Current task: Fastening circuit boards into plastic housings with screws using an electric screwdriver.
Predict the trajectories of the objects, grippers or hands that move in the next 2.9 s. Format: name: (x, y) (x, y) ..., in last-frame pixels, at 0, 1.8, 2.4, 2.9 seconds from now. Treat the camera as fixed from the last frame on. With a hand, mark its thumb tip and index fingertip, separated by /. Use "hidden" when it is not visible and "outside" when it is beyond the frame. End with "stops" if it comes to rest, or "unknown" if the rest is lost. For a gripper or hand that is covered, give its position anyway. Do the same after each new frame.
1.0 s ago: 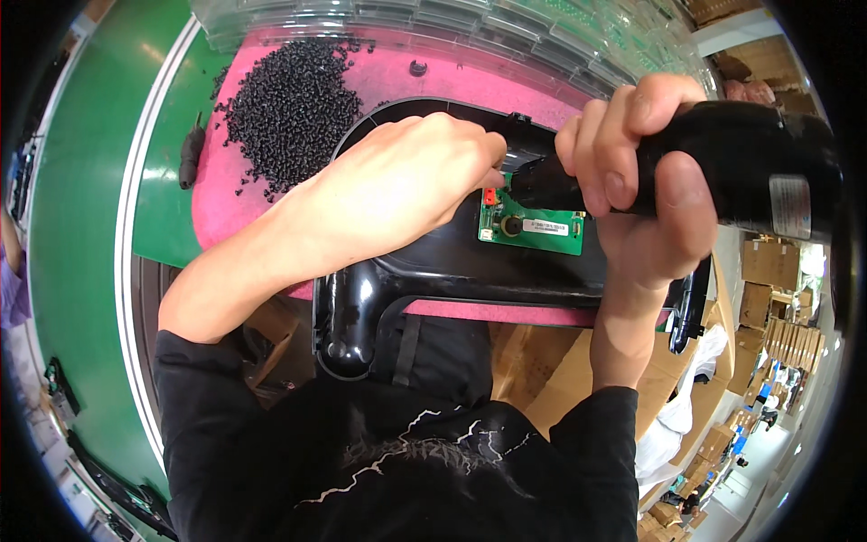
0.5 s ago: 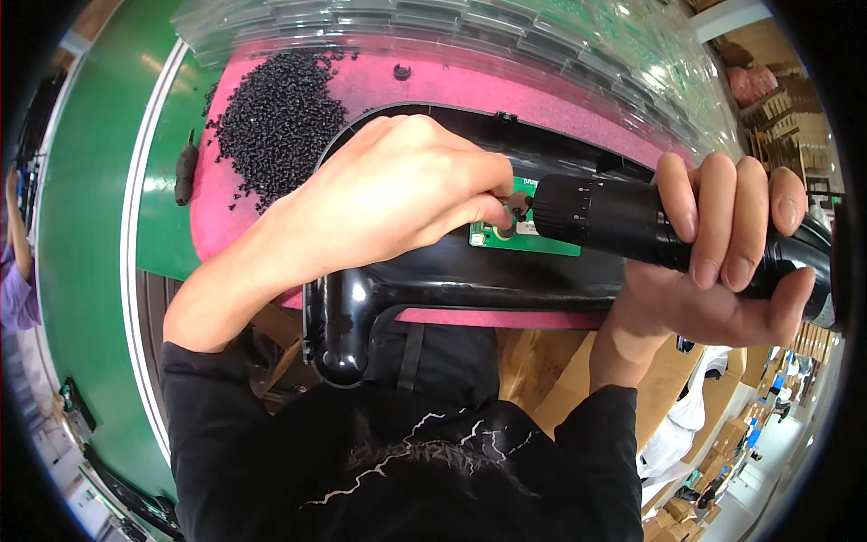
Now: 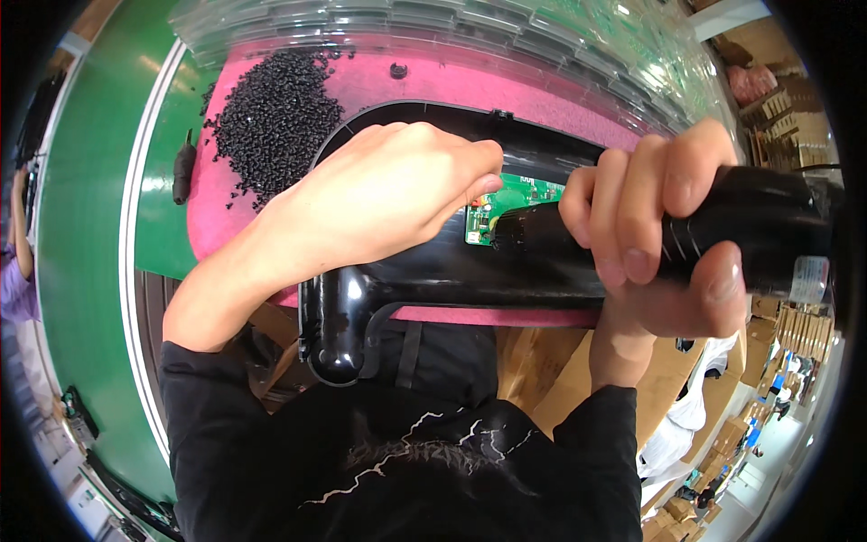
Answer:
black electric screwdriver: (671, 233) (714, 281) (728, 253) (730, 261)
left hand: (482, 191)/(477, 179) (481, 289)/(509, 184) (437, 118)/(468, 62) (454, 119)/(474, 102)
right hand: (731, 273)/(683, 173) (767, 422)/(794, 294) (766, 298)/(744, 212) (747, 344)/(733, 257)

